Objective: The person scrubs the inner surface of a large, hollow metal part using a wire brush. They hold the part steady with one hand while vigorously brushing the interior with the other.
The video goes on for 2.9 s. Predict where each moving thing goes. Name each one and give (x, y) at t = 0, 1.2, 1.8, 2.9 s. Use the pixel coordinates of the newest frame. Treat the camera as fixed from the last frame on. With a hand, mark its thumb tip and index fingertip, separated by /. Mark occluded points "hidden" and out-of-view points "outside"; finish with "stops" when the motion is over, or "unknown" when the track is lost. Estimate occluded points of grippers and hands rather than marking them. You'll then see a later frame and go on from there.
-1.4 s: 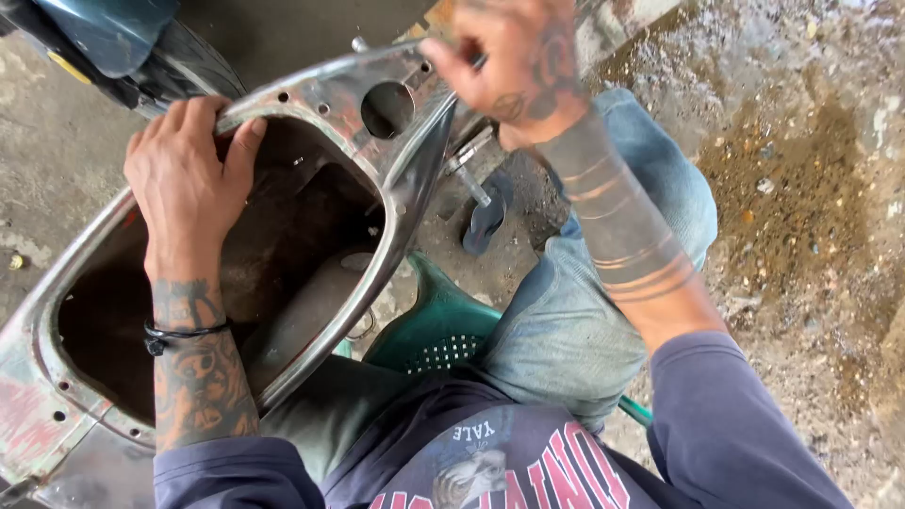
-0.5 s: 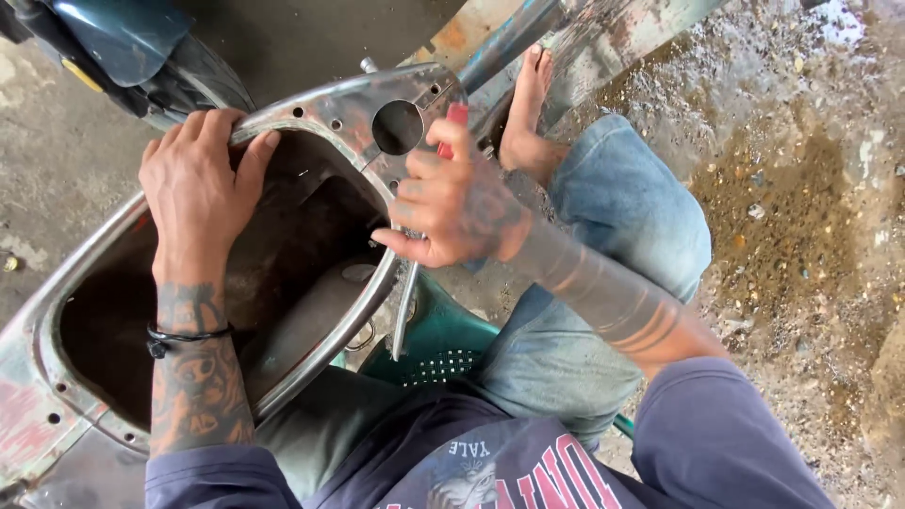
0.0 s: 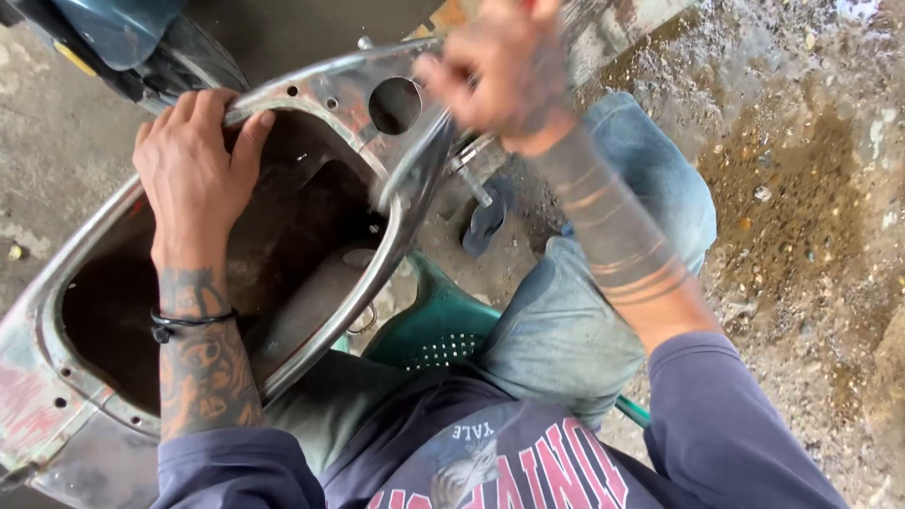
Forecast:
wire brush with red handle: (455, 99) (448, 142) (497, 83) (534, 29)
left hand: (260, 128)/(233, 116) (270, 133)/(234, 123) (280, 138)/(246, 129) (274, 125)/(240, 112)
right hand: (434, 71)/(473, 89) (436, 100)/(468, 111) (478, 118)/(504, 126) (625, 45)/(637, 66)

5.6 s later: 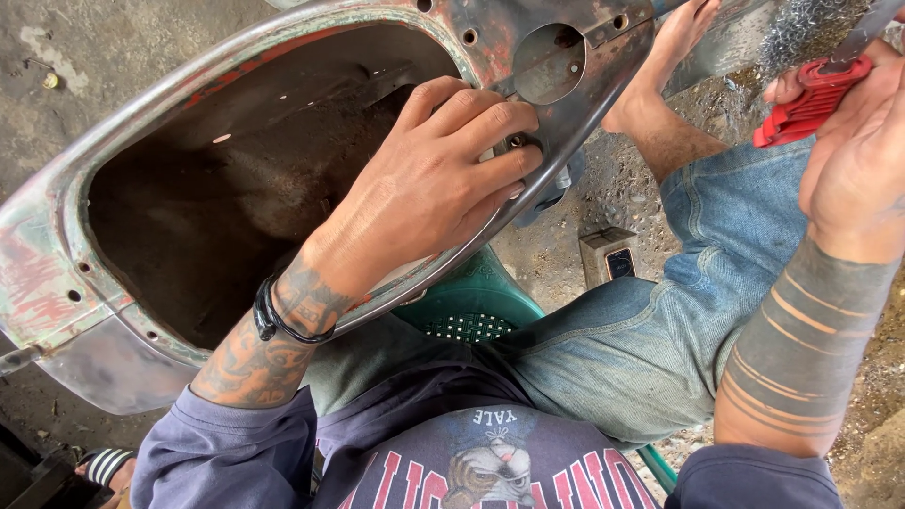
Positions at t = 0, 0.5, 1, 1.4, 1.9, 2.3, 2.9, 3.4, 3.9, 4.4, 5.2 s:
wire brush with red handle: hidden (855, 53) (661, 133) (602, 141) (597, 133) (584, 135) (545, 176) (549, 171) (548, 168) (538, 162) (571, 144)
left hand: (507, 190)/(532, 159) (515, 180)/(506, 151) (490, 208)/(471, 190) (499, 210)/(520, 215) (510, 212)/(494, 240) (510, 213)/(488, 237) (512, 207)/(478, 232) (513, 208)/(483, 226) (512, 209)/(485, 225) (512, 209)/(481, 222) (514, 215)/(475, 225)

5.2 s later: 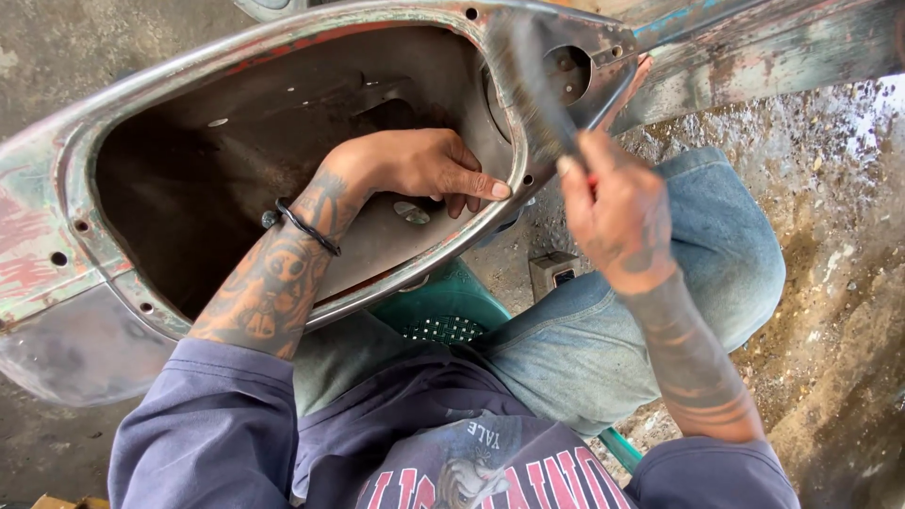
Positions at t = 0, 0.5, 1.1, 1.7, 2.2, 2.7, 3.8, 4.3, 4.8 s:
wire brush with red handle: (561, 127) (561, 121) (566, 112) (569, 149) (568, 120) (582, 125) (583, 114) (568, 129) (552, 145)
right hand: (557, 166)/(570, 149) (557, 162)/(571, 141) (571, 154)/(581, 127) (568, 182)/(582, 160) (568, 153)/(583, 135) (577, 154)/(594, 134) (603, 138)/(609, 136) (586, 140)/(600, 125) (572, 158)/(587, 131)

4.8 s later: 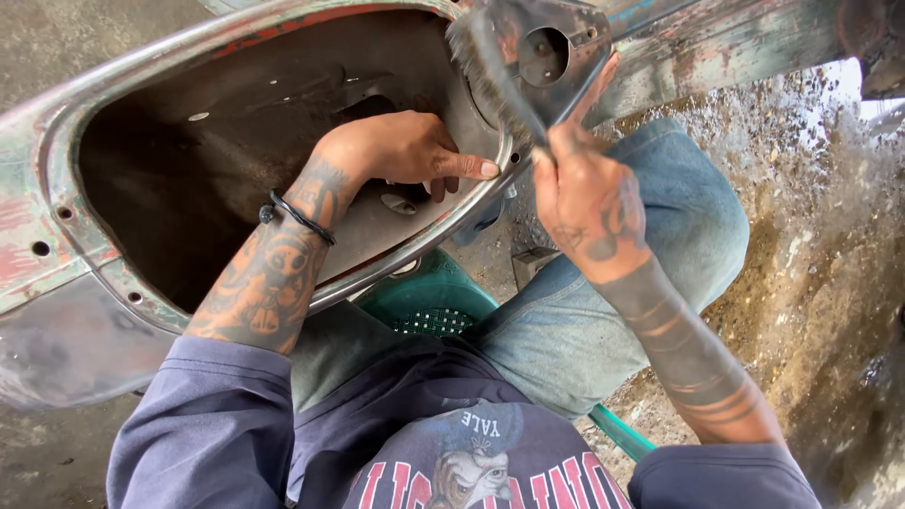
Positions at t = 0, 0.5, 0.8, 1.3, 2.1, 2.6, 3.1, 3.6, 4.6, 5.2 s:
wire brush with red handle: (532, 124) (533, 115) (560, 87) (560, 84) (565, 86) (558, 84) (540, 104) (529, 112) (560, 84) (528, 114)
right hand: (552, 136)/(565, 110) (547, 139)/(556, 120) (553, 137)/(577, 68) (551, 134)/(560, 104) (563, 120)/(572, 114) (563, 112)/(577, 110) (554, 121)/(566, 106) (545, 130)/(557, 115) (548, 130)/(565, 137) (542, 136)/(558, 129)

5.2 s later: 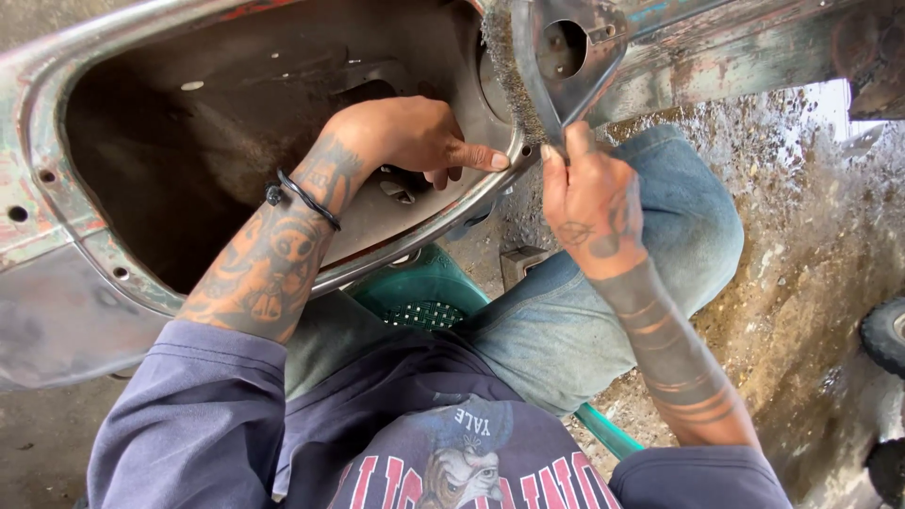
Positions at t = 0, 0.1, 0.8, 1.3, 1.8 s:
wire brush with red handle: (546, 110) (593, 77) (583, 80) (545, 110) (580, 78)
right hand: (559, 134)/(574, 128) (575, 124)/(588, 124) (577, 117)/(592, 122) (561, 131)/(576, 108) (568, 122)/(580, 126)

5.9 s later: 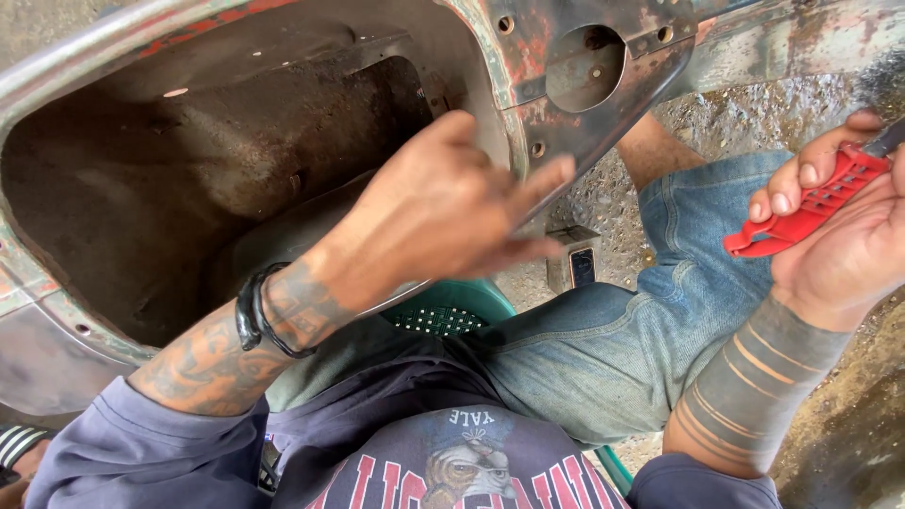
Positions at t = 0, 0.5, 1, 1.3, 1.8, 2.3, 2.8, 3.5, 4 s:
wire brush with red handle: (884, 141) (877, 145) (854, 121) (857, 97) (806, 130) (636, 312) (588, 283) (625, 113) (657, 99)
left hand: (559, 256)/(560, 155) (548, 282)/(551, 191) (567, 299)/(509, 273) (556, 243)/(585, 179) (478, 170)/(471, 152) (542, 178)/(514, 196) (537, 174)/(509, 188) (536, 172)/(505, 187) (542, 174)/(502, 184)
right hand: outside/(879, 158) (902, 181)/(832, 172) (821, 180)/(819, 144) (802, 179)/(826, 136) (749, 206)/(819, 143) (643, 365)/(669, 296) (591, 344)/(615, 281) (606, 224)/(645, 143) (629, 214)/(673, 137)

